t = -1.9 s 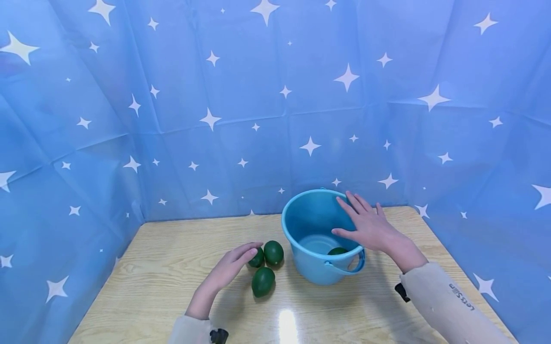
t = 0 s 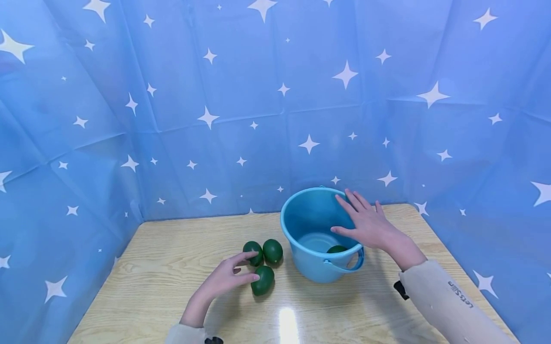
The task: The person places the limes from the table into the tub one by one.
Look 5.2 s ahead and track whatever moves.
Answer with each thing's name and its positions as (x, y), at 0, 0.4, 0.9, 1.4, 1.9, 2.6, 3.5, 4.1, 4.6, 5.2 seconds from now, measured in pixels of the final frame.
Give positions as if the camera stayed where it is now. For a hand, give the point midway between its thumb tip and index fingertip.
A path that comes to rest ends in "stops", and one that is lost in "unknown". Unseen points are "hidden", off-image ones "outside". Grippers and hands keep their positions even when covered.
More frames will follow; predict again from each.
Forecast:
left hand: (265, 263) (265, 267) (266, 274) (267, 278) (267, 278) (268, 278) (271, 279) stops

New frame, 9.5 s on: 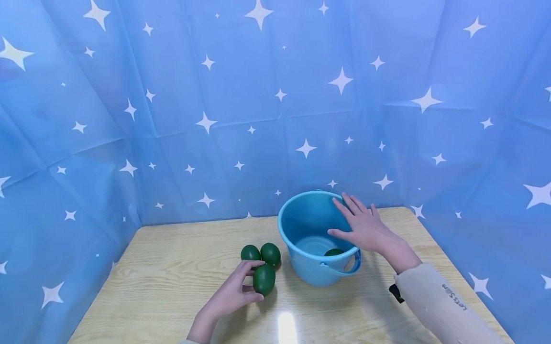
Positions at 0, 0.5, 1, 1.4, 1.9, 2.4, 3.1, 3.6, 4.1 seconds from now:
dark green lime: (264, 279) (266, 276) (265, 273) (265, 272) (265, 272) (265, 270) (264, 267) (265, 264) (266, 261)
left hand: (272, 279) (272, 276) (273, 274) (273, 273) (272, 272) (272, 271) (272, 267) (271, 264) (273, 262)

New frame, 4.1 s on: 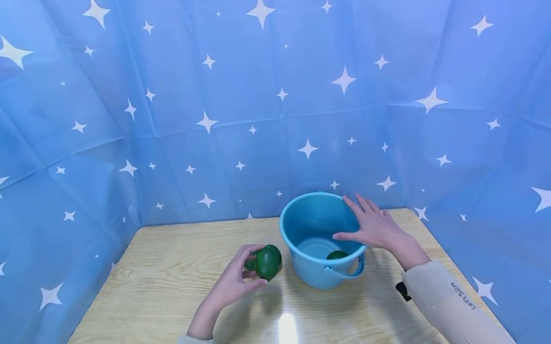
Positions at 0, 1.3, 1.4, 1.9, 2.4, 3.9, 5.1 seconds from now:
dark green lime: (267, 264) (267, 252) (267, 252) (269, 249) (272, 245) (273, 237) (275, 234)
left hand: (274, 264) (273, 253) (273, 252) (275, 249) (277, 245) (280, 238) (283, 234)

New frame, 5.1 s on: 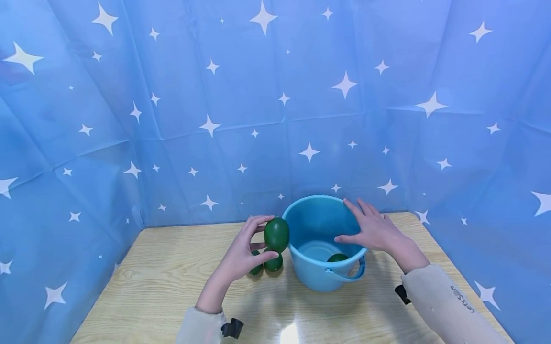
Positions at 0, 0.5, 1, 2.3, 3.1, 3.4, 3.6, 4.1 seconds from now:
dark green lime: (276, 235) (278, 233) (279, 231) (283, 226) (289, 225) (289, 225) (291, 225) (294, 223)
left hand: (283, 235) (285, 233) (286, 232) (291, 227) (296, 225) (297, 225) (298, 224) (301, 223)

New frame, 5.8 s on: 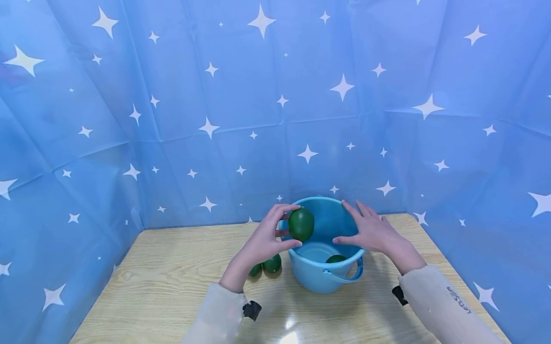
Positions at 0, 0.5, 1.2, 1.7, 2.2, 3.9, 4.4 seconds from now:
dark green lime: (301, 225) (302, 225) (310, 252) stops
left hand: (309, 225) (309, 224) (299, 217) (293, 219) (287, 222) (265, 235) (260, 244)

